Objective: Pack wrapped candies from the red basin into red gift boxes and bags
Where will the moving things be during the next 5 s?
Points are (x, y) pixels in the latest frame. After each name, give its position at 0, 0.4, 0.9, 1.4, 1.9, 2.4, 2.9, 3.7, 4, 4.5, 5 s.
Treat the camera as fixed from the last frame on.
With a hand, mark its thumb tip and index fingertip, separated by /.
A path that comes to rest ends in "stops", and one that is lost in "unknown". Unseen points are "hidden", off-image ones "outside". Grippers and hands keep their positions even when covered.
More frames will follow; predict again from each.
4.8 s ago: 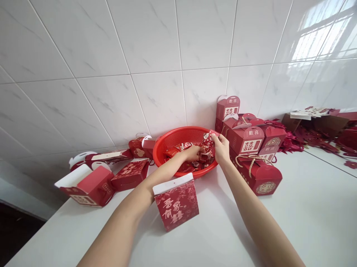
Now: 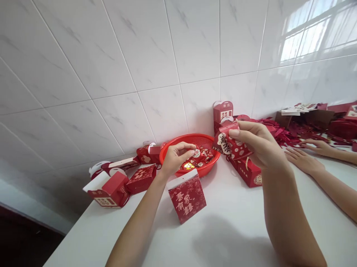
red floral gift bag: (187, 197) (187, 197) (187, 197) (187, 197) (196, 182) (201, 181) (198, 181) (189, 192) (188, 192) (189, 191) (192, 191)
bunch of red candy packets: (232, 142) (202, 157) (196, 158) (200, 151) (199, 151) (196, 158) (207, 151) (220, 185) (220, 186) (219, 183) (205, 172)
left hand: (196, 152)/(196, 149) (189, 156)/(188, 151) (192, 163)/(191, 148) (178, 187)/(183, 188) (189, 173)/(194, 167) (193, 178)/(194, 165) (188, 174)/(186, 177) (179, 187)/(188, 173) (179, 189)/(188, 174) (179, 189)/(188, 173) (183, 188)/(192, 172)
right hand: (227, 131)/(229, 140) (197, 158)/(201, 160) (193, 152)/(193, 154) (195, 146)/(205, 150) (193, 148)/(204, 151) (188, 154)/(200, 157) (202, 148)/(210, 152) (212, 186)/(207, 185) (214, 188)/(208, 186) (216, 189)/(215, 191) (199, 173)/(190, 170)

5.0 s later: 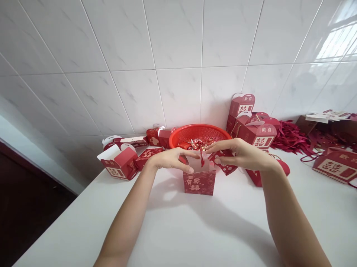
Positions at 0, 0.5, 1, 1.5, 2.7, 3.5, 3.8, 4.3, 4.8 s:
red floral gift bag: (200, 177) (201, 177) (205, 173) (206, 173) hidden (280, 148) stops
red floral gift bag: (148, 156) (148, 156) (148, 156) (148, 156) (148, 156) (148, 156) (154, 160) (189, 126) (215, 168)
bunch of red candy packets: (222, 161) (211, 151) hidden hidden hidden hidden hidden hidden hidden
left hand: (194, 173)/(203, 159) (195, 173)/(204, 159) (199, 166)/(207, 155) (198, 165)/(201, 165) (198, 156)/(199, 154) (166, 139)/(165, 133) (164, 153)/(151, 144) (187, 148)/(176, 112) (208, 153)/(209, 138)
right hand: (216, 160)/(205, 156) (203, 148)/(200, 150) (216, 151)/(212, 145) (216, 157)/(221, 162) unknown

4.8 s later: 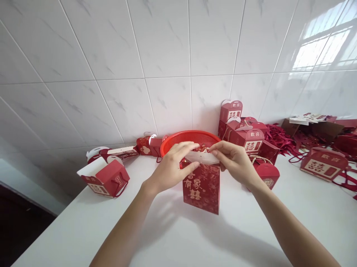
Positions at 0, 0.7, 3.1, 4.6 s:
red floral gift bag: (201, 183) (195, 187) stops
left hand: (199, 163)/(200, 146) (193, 168)/(197, 170) (190, 173)/(192, 156) (192, 153)/(193, 151)
right hand: (212, 150)/(210, 153) (203, 166)/(200, 168) (199, 165)/(197, 158) (202, 148)/(202, 148)

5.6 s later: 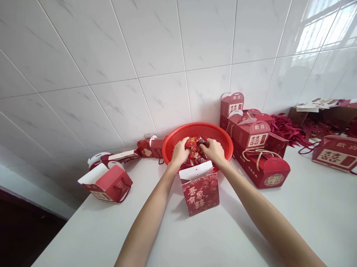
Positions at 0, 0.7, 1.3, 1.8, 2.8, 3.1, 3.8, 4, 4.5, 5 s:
small dark red wrapped candy: (204, 142) (207, 137) (202, 140) (209, 142) (209, 141) (209, 142) (200, 151) (200, 151) (211, 148) (213, 146)
right hand: (201, 145)/(203, 147) (204, 137)/(206, 140) (200, 140)/(207, 145) (205, 137)/(210, 143) (204, 140)/(207, 145) (205, 140)/(208, 144) (200, 149)/(204, 149) (201, 151)/(204, 149) (206, 148)/(208, 147) (209, 147)/(211, 144)

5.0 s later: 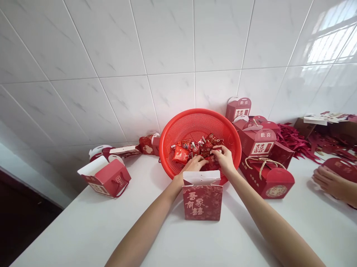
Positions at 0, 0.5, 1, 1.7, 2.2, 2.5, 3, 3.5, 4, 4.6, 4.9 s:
red plastic basin: (200, 146) (198, 146) (198, 147) (195, 146) (198, 149) (204, 158) (201, 163) stops
small dark red wrapped candy: (216, 150) (219, 148) (215, 154) (220, 145) (220, 142) (217, 144) (215, 147) (214, 147) (216, 147) (218, 148) (216, 150)
left hand: (207, 173)/(210, 165) (208, 173)/(210, 162) (206, 170)/(208, 158) (200, 161)/(203, 160) (191, 167)/(200, 172) (191, 182)/(194, 186) (198, 191)/(207, 181) (210, 190)/(213, 180) (207, 186)/(210, 178) (216, 149)/(210, 151) (214, 146)/(207, 150)
right hand: (212, 150)/(213, 148) (216, 149)/(216, 146) (210, 155)/(212, 154) (217, 148)/(215, 145) (216, 144)/(214, 143) (213, 146)/(212, 145) (212, 150)/(210, 149) (212, 150)/(210, 150) (214, 150)/(212, 150) (212, 149)/(213, 149) (209, 154)/(211, 152)

